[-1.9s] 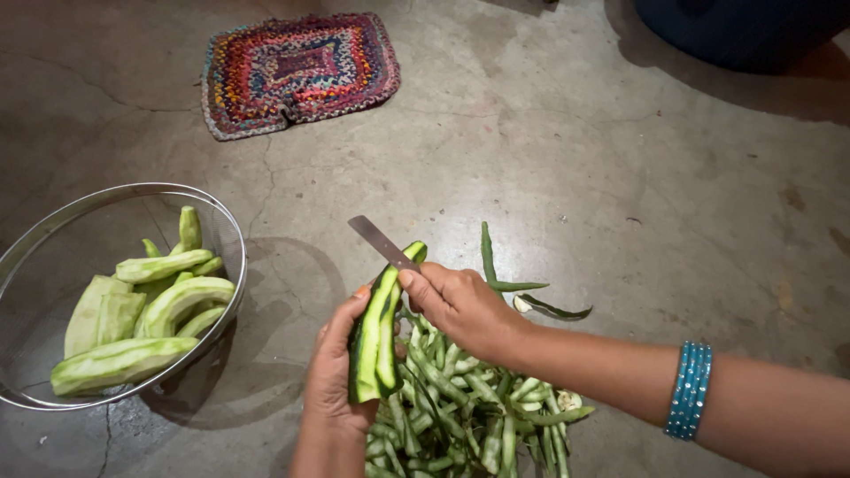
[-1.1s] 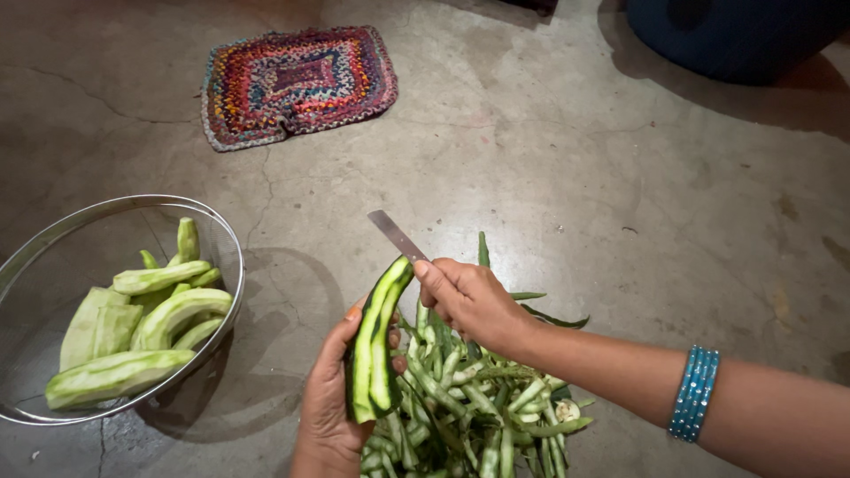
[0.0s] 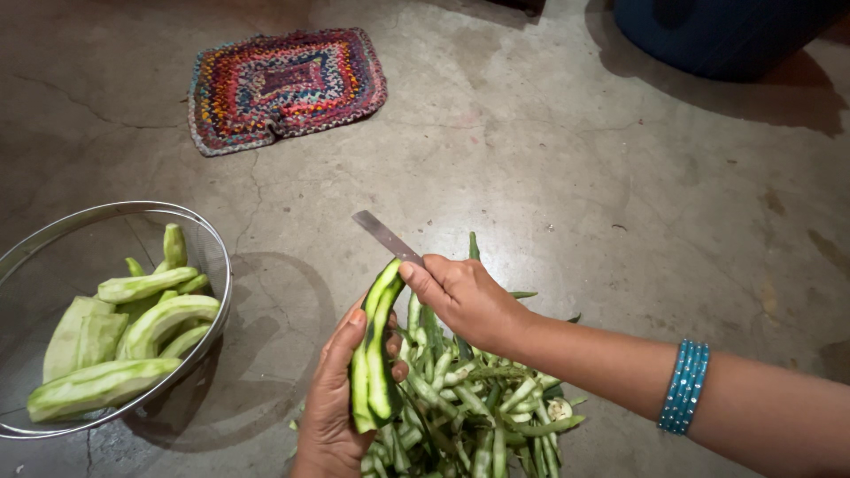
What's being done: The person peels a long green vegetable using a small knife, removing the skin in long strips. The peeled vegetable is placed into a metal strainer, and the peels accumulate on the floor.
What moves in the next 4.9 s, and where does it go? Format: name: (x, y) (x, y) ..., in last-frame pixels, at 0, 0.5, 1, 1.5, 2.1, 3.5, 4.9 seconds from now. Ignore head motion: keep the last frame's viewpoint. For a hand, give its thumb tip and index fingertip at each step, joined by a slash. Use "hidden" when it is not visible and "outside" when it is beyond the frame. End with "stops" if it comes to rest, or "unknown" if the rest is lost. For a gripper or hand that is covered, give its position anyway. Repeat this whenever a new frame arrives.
small knife: (400, 248) (388, 260) (375, 282) (369, 297) (367, 312) (368, 354) (373, 374)
right hand: (404, 269)/(428, 300) (400, 279)/(421, 308) (391, 295)/(415, 333) (390, 311)/(417, 332) (384, 327)/(421, 347) (391, 359)/(429, 382) (401, 423)/(436, 394)

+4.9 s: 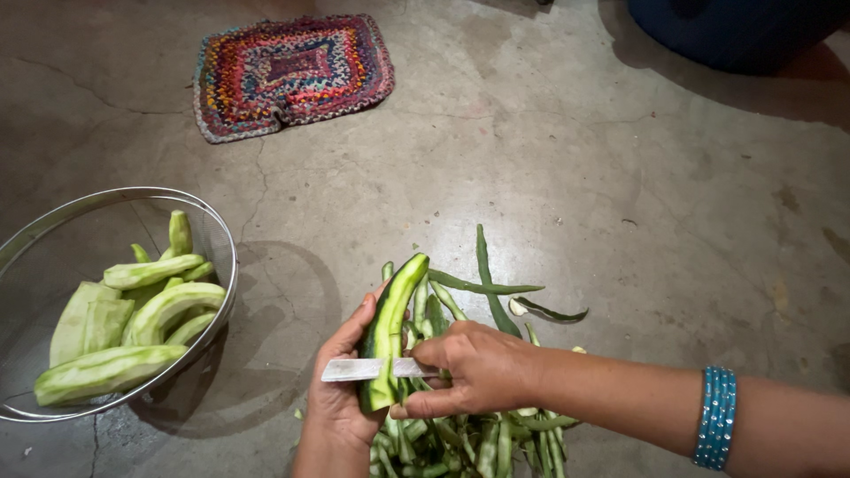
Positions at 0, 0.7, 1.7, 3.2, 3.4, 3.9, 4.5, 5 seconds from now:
partly peeled long green gourd: (385, 332) (384, 330) (379, 333) (382, 338) (379, 338) (384, 325) (371, 319) (385, 373)
small knife: (379, 368) (379, 386) (375, 406) (379, 296) (405, 272) (435, 252) (415, 295) (378, 265)
left hand: (365, 301)/(392, 285) (366, 301)/(387, 300) (363, 304)/(382, 303) (360, 315)/(380, 300) (364, 320)/(379, 293) (354, 307)/(392, 303) (312, 299)/(348, 288) (338, 300)/(409, 327)
right hand: (407, 418)/(442, 389) (406, 412)/(447, 387) (407, 411)/(454, 386) (406, 333)/(413, 343) (430, 318)/(424, 312) (436, 287)/(439, 287) (426, 319)/(435, 337) (397, 289)/(407, 315)

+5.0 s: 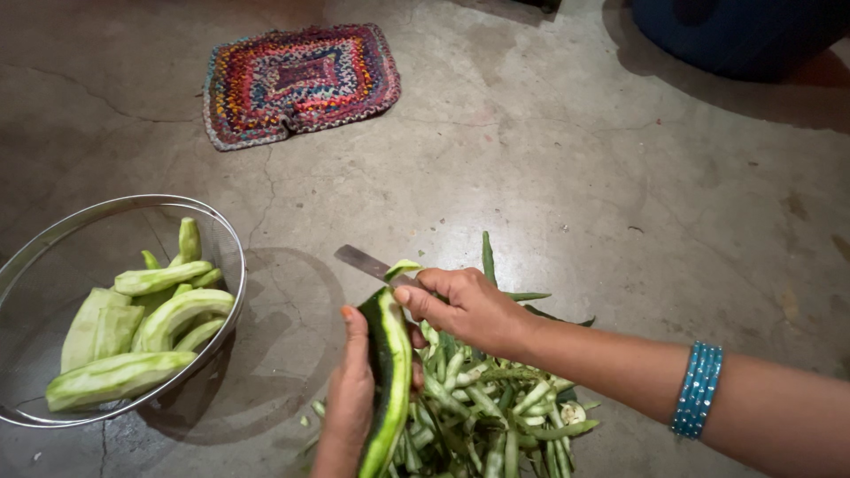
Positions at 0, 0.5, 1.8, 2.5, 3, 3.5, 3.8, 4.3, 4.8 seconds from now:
partly peeled long green gourd: (390, 380) (402, 380) (404, 385) (407, 389) (393, 382) stops
small knife: (384, 272) (392, 268) (379, 286) (385, 299) (398, 284) (404, 296) (399, 292) (396, 307) (394, 311)
left hand: (344, 306)/(414, 334) (358, 309)/(417, 327) (378, 309)/(405, 317) (391, 314)/(413, 325) (380, 304)/(415, 318) (390, 308)/(409, 312) (382, 309)/(404, 303) (383, 314)/(405, 316) (378, 319)/(401, 319)
right hand: (402, 295)/(412, 321) (406, 288)/(420, 316) (402, 315)/(430, 312) (410, 319)/(446, 318) (418, 302)/(440, 322) (421, 315)/(451, 326) (418, 313)/(452, 327) (417, 324)/(441, 336) (412, 335)/(443, 342)

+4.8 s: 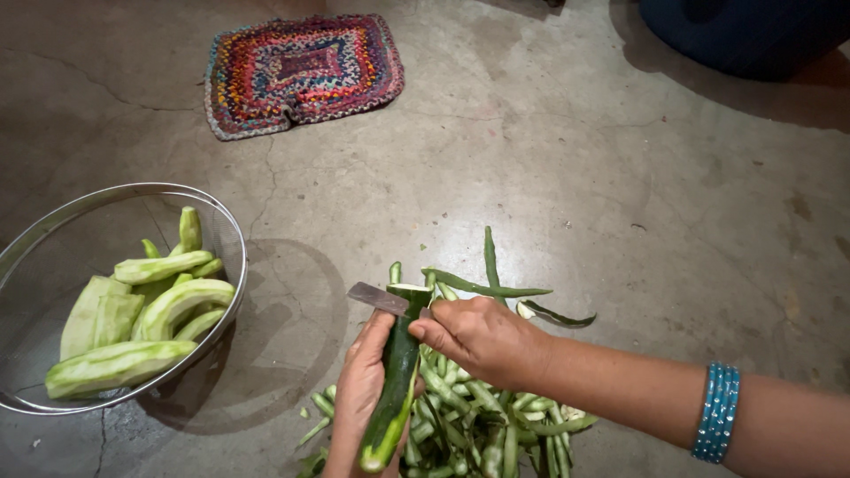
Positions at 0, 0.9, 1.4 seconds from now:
small knife: (397, 305) (384, 332) (378, 344)
left hand: (381, 314)/(404, 315) (372, 302)/(388, 314) (367, 298)/(396, 306)
right hand: (415, 330)/(446, 338) (407, 349)/(440, 367) (406, 356)/(434, 380)

